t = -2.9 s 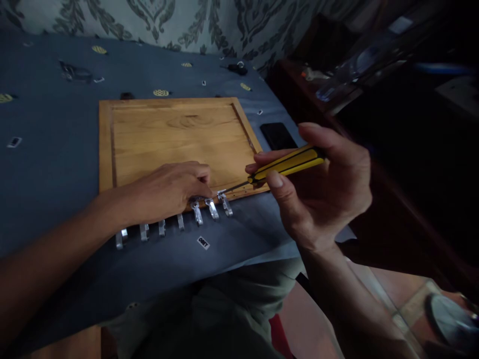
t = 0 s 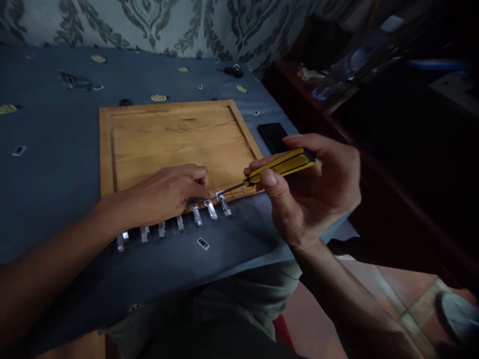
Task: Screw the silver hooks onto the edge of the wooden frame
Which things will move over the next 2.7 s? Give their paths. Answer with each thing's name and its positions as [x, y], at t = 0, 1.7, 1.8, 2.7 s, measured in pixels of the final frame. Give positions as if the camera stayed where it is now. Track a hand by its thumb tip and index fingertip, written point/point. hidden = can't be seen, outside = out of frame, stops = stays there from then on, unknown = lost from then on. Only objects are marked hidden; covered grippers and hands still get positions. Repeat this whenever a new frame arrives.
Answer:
yellow and black screwdriver: [266, 175] [244, 173] [247, 171] [244, 176]
right hand: [252, 177]/[293, 141] [267, 125]/[257, 179] [275, 118]/[270, 178] [264, 74]/[258, 168]

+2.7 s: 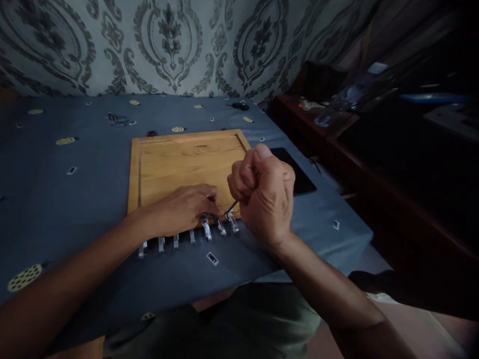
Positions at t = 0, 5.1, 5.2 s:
yellow and black screwdriver: [247, 195] hidden [261, 199]

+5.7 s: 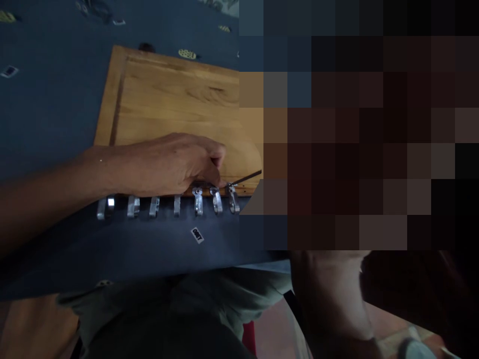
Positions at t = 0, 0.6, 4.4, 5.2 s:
yellow and black screwdriver: [260, 173] [291, 172] hidden hidden
left hand: [212, 179]/[210, 193] [209, 181]/[213, 192] [207, 181]/[222, 199] [204, 184]/[216, 198]

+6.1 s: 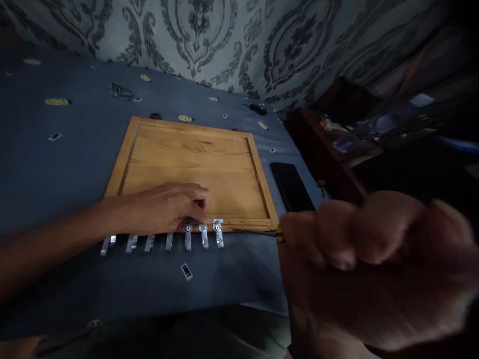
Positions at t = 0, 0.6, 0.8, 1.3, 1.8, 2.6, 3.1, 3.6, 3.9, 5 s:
yellow and black screwdriver: hidden [254, 215] [252, 214] [252, 211] [252, 215] [235, 212] [227, 214] [249, 225] [249, 228] [224, 207]
left hand: [195, 216]/[209, 232] [199, 217]/[207, 231] [197, 217]/[207, 231] [199, 220]/[205, 231] [196, 221]/[202, 230] [201, 225]/[205, 235] [201, 225]/[200, 235] [198, 227]/[204, 236] [198, 224]/[203, 234] [202, 225]/[200, 236]

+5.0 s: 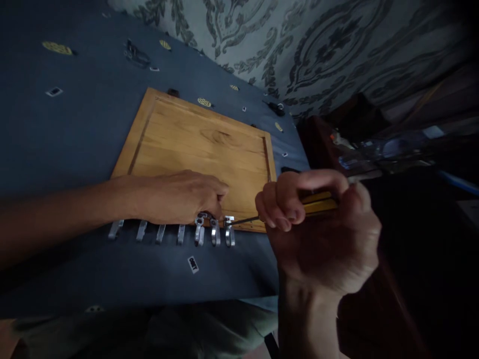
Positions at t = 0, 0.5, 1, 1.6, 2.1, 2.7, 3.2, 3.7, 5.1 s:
yellow and black screwdriver: [278, 212] [273, 217] [270, 229] [272, 222] [271, 229] [279, 226] [270, 216] [270, 211] [307, 235]
left hand: [212, 220]/[210, 231] [211, 222]/[205, 233] [212, 216]/[210, 228] [206, 216]/[206, 231] [202, 213]/[209, 228] [207, 215]/[211, 228] [213, 217]/[216, 229] [215, 223]/[216, 231] [206, 219]/[206, 231]
right hand: [373, 178]/[309, 191] [345, 178]/[327, 232] [360, 182]/[325, 258] [359, 178]/[311, 250] [363, 169]/[315, 248] [380, 178]/[325, 248] [315, 170]/[291, 207] [325, 164]/[317, 224] [414, 194]/[385, 263]

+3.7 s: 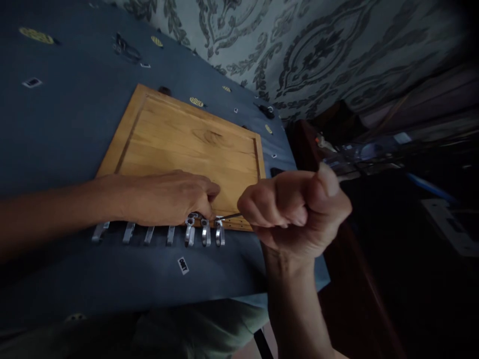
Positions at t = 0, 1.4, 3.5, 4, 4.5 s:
yellow and black screwdriver: [258, 210] [293, 234] [254, 216] [257, 229] [277, 228]
left hand: [206, 223]/[207, 230] [197, 219]/[197, 231] [200, 216]/[195, 231] [197, 214]/[201, 227] [196, 214]/[200, 228]
right hand: [309, 164]/[302, 222] [386, 194]/[362, 258] [299, 172]/[308, 232] [310, 170]/[317, 256] [344, 181]/[334, 250]

